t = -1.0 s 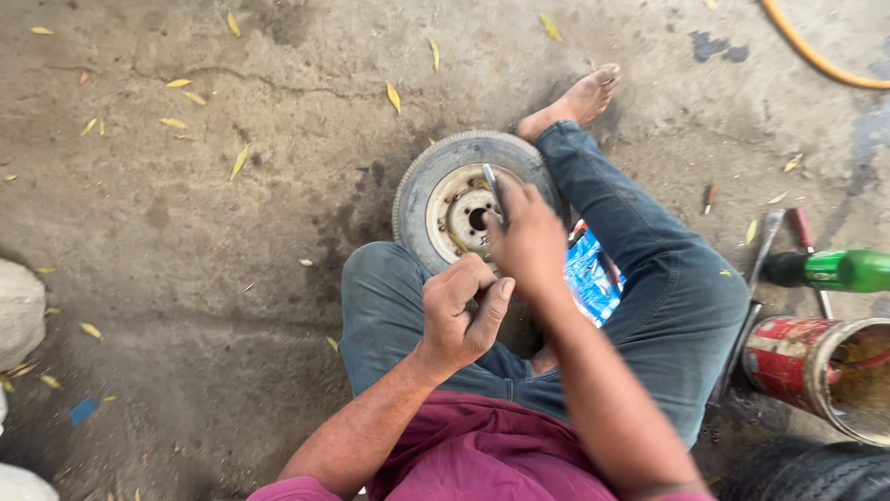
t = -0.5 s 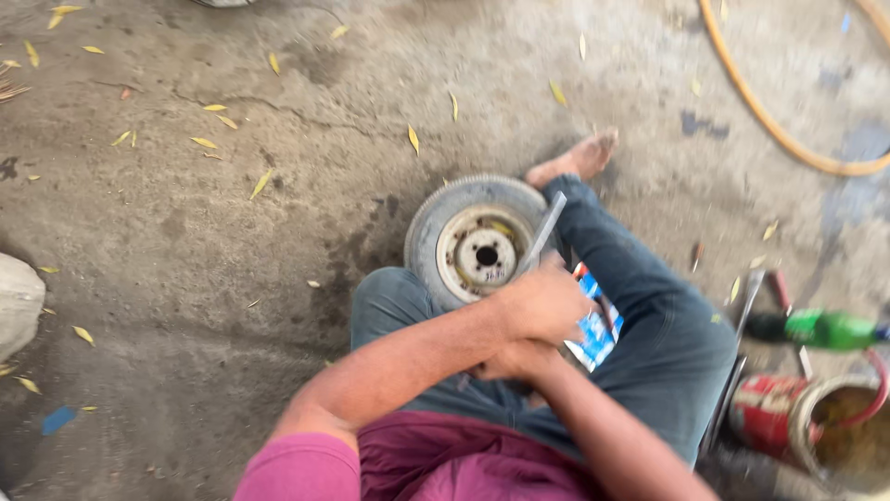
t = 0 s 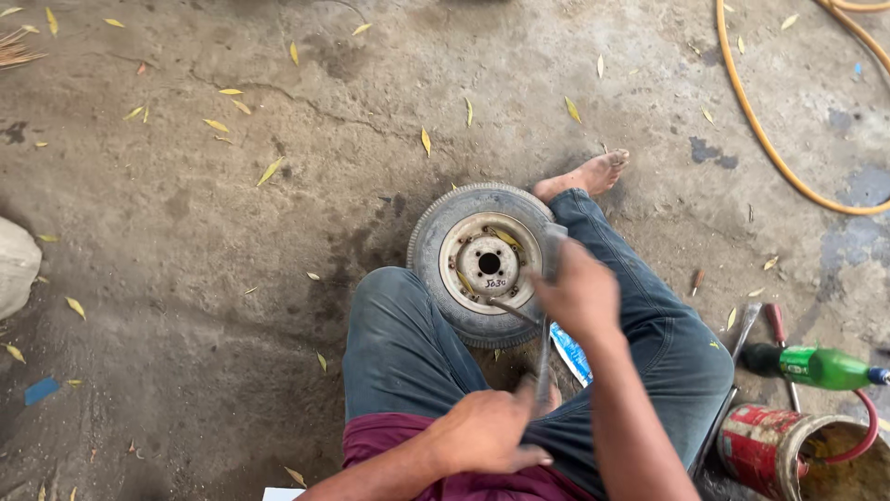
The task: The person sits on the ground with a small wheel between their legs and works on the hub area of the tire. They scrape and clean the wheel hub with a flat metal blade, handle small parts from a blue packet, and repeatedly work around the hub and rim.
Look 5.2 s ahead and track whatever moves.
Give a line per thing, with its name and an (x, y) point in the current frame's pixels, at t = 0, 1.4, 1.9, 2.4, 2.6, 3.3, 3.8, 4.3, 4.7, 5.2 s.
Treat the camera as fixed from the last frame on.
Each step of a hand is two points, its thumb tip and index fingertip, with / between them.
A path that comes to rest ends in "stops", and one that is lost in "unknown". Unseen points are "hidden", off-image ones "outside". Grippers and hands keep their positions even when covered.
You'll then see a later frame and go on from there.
metal T-handle wrench: (544, 327) (512, 283) (568, 263) (573, 292) (535, 249) (555, 275) (510, 293) (515, 290) (506, 288) (590, 286)
left hand: (545, 446)/(537, 388) (567, 316)/(555, 284) (564, 317)/(561, 277) (562, 288)/(563, 285) (533, 266)/(536, 270) (558, 318)/(558, 311) (541, 296)/(521, 300) (525, 292)/(502, 308) (507, 272)/(493, 297) (495, 259)/(500, 263)
right hand: (534, 271)/(547, 261) (502, 411)/(478, 385) (494, 280)/(517, 248) (461, 409)/(494, 398) (537, 337)/(547, 340) (559, 290)/(561, 284) (717, 308)/(693, 322) (652, 313)/(650, 334) (613, 312)/(624, 319) (593, 311)/(606, 327)

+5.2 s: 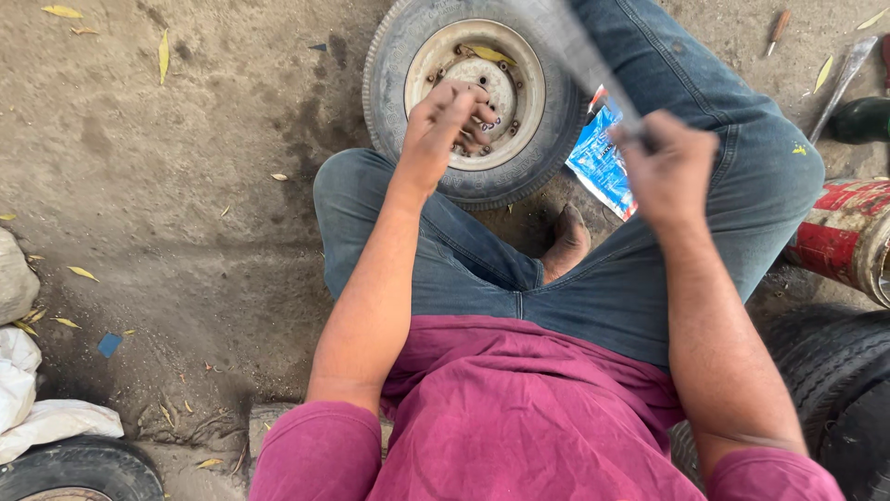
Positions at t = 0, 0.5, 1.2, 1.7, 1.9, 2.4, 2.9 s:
metal T-handle wrench: (612, 95) (867, 146) hidden hidden hidden hidden hidden
yellow leaf: (488, 53) (488, 53) (488, 53) (488, 53) (503, 43) (465, 119) hidden
left hand: (466, 101)/(478, 100) (454, 134)/(455, 132) (455, 129)/(459, 134) (486, 80)/(493, 64) (496, 57)/(497, 47) (458, 86)/(461, 77) (458, 114)/(461, 113)
right hand: (618, 132)/(637, 149) (829, 154)/(828, 158) (774, 186)/(779, 172) (822, 99)/(825, 92) (765, 86)/(772, 86) (774, 101)/(773, 105) (761, 99)/(764, 101)

